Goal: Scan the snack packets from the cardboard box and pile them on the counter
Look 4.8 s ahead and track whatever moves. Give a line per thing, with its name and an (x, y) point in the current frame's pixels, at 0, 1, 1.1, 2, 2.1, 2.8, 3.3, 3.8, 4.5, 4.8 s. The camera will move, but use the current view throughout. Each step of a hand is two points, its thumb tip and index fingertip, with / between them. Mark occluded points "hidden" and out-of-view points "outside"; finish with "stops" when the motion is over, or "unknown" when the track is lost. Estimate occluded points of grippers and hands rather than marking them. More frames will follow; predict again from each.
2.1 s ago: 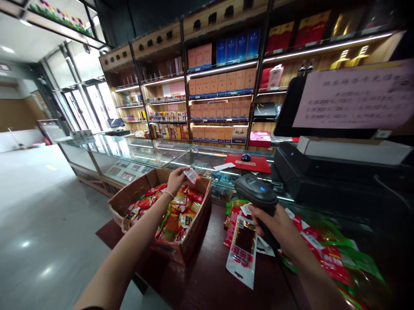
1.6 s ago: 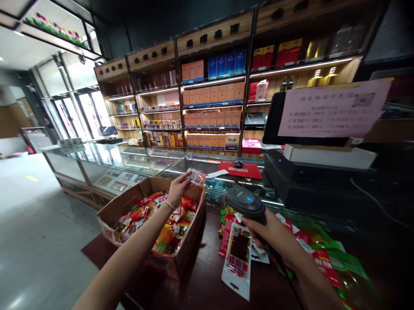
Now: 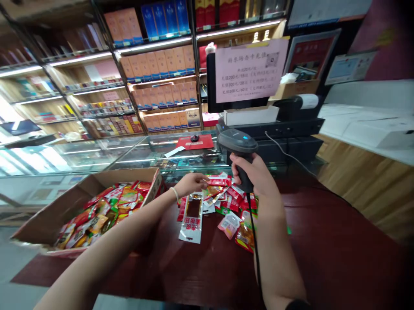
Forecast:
black barcode scanner: (239, 150) (175, 175) (176, 174) (176, 179) (173, 186) (182, 175) (223, 153) (228, 151) (178, 176) (171, 182)
long red snack packet: hidden hidden hidden (131, 164) (130, 164) (138, 163) (195, 183) (191, 217) stops
left hand: (208, 188)/(210, 183) (145, 196)/(151, 187) (145, 195)/(149, 187) (125, 166)/(130, 165) (125, 166)/(130, 165) (133, 166)/(137, 163) (192, 182)/(192, 183) (196, 185)/(196, 181) (136, 178)/(136, 176) (135, 186)/(134, 184)
right hand: (231, 157)/(235, 159) (166, 184)/(175, 191) (167, 184)/(176, 191) (168, 189)/(176, 182) (165, 196)/(172, 186) (175, 186)/(183, 183) (215, 161)/(220, 163) (220, 158)/(224, 162) (169, 184)/(177, 180) (162, 192)/(170, 187)

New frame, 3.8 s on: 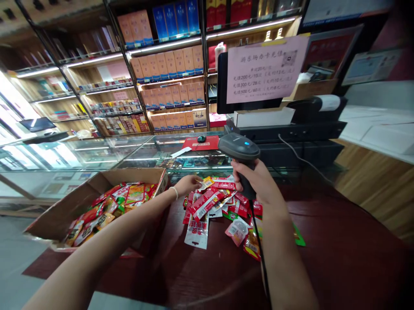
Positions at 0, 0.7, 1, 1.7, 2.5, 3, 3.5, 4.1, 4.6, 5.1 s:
black barcode scanner: (241, 154) (186, 178) (179, 184) (184, 179) (176, 188) (203, 168) (264, 152) (240, 155) (184, 179) (178, 184)
orange snack packet with red edges: hidden hidden hidden (139, 176) (137, 171) (154, 168) (221, 215) (220, 222) stops
left hand: (202, 187)/(203, 183) (143, 178)/(142, 175) (142, 186)/(140, 183) (134, 175)/(134, 172) (128, 170)/(132, 169) (147, 169)/(151, 168) (218, 209)/(216, 208) (188, 179)/(190, 173) (139, 185)/(138, 182) (141, 205)/(138, 198)
right hand: (233, 162)/(235, 166) (177, 187)/(185, 182) (169, 195)/(177, 189) (173, 191)/(183, 189) (170, 200)/(175, 192) (195, 178)/(202, 177) (253, 158)/(256, 161) (231, 164)/(235, 167) (174, 190)/(183, 189) (168, 195)/(179, 196)

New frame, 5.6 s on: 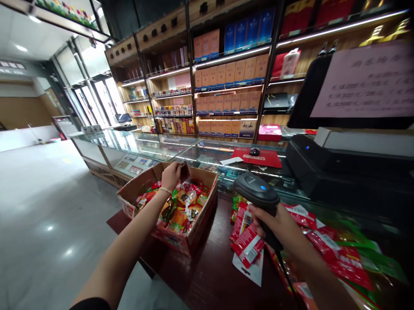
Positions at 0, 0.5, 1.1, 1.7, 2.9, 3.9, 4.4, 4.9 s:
black barcode scanner: (259, 195) (257, 196) (240, 205) (251, 200) (409, 197) (259, 195) (269, 192) (266, 195)
white packet with dark snack: (184, 172) (196, 165) (211, 175) (213, 177) (296, 279) stops
orange snack packet with red edges: hidden hidden hidden hidden hidden hidden (205, 167) (216, 174)
left hand: (180, 166)/(182, 165) (179, 161)/(180, 161) (196, 172)/(196, 170) (198, 172)/(198, 169) (276, 187)/(273, 184) (195, 187)/(195, 186) (202, 163)/(201, 164) (212, 170)/(212, 171)
right hand: (248, 205)/(255, 213) (247, 206)/(253, 209) (235, 215)/(235, 203) (244, 213)/(247, 204) (389, 204)/(377, 206) (249, 205)/(256, 213) (259, 203)/(264, 208) (258, 204)/(264, 204)

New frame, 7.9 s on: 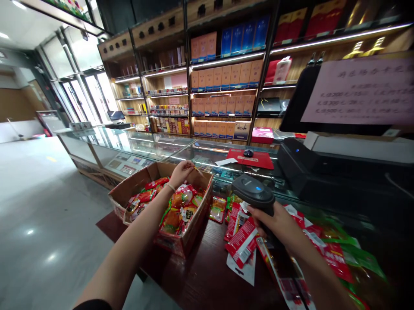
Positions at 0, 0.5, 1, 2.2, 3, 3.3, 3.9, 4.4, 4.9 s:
black barcode scanner: (256, 196) (257, 196) (257, 197) (268, 193) (262, 195) (278, 192) (311, 195) (293, 196) (281, 201)
small yellow and white packet: (198, 171) (205, 164) (203, 168) (218, 221) stops
orange snack packet with red edges: hidden hidden hidden hidden (188, 173) (204, 166) (222, 168) (230, 166) (225, 158)
left hand: (193, 169)/(193, 167) (198, 167)/(199, 164) (201, 169)/(197, 161) (201, 181)/(201, 177) (191, 171)/(189, 171) (201, 167)/(200, 165) (216, 147)/(228, 162) (230, 151)/(231, 155) (223, 154)/(220, 149)
right hand: (247, 206)/(253, 210) (249, 204)/(254, 207) (248, 206)/(255, 210) (259, 204)/(262, 206) (253, 205)/(259, 208) (269, 202)/(272, 205) (302, 206)/(299, 206) (286, 210)/(283, 201) (279, 217)/(275, 201)

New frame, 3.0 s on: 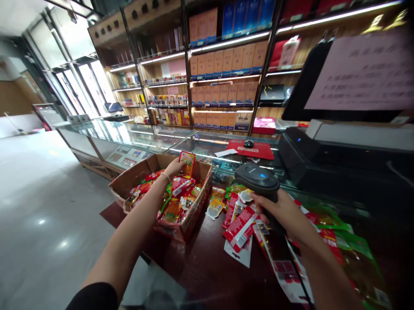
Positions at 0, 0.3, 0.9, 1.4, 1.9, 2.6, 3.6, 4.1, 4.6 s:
black barcode scanner: (259, 184) (276, 181) (308, 184) (290, 185) (278, 190) (295, 185) (247, 190) (269, 185) (286, 183)
orange snack packet with red edges: (187, 164) (202, 157) (220, 159) (228, 156) (224, 148) (218, 199) stops
long red snack packet: hidden hidden hidden hidden hidden hidden hidden (193, 151) (221, 158)
left hand: (190, 162)/(188, 162) (200, 157)/(199, 156) (213, 137)/(226, 152) (228, 141)/(229, 145) (221, 144)/(219, 139) (225, 174)/(223, 168) (181, 192)/(180, 187) (195, 155)/(193, 156) (226, 161)/(223, 163)
right hand: (250, 193)/(256, 197) (266, 191)/(269, 194) (298, 194)/(296, 194) (282, 199)/(280, 189) (275, 205)/(272, 190) (287, 200)/(287, 192) (237, 202)/(243, 205) (258, 196)/(263, 201) (279, 193)/(282, 185)

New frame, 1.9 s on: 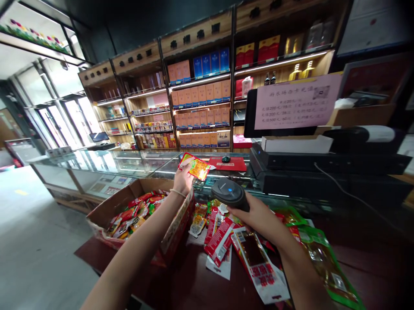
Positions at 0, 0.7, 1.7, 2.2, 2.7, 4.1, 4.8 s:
black barcode scanner: (232, 195) (241, 190) (211, 200) (223, 192) (238, 189) (232, 191) (199, 209)
orange snack packet with red edges: (195, 167) (198, 215) (198, 215) (198, 215) (198, 215) hidden hidden
long red snack packet: hidden hidden hidden (172, 172) (198, 176) (198, 216) (198, 216)
left hand: (192, 164)/(191, 160) (201, 189)/(200, 184) (164, 213)/(163, 209) (172, 176)/(171, 176) (199, 177)/(198, 180) (185, 181)/(187, 179) (134, 222)/(136, 212)
right hand: (229, 208)/(229, 196) (235, 202)/(239, 197) (203, 211)/(210, 214) (215, 203)/(222, 207) (233, 198)/(237, 192) (224, 199)/(230, 200) (191, 219)/(198, 222)

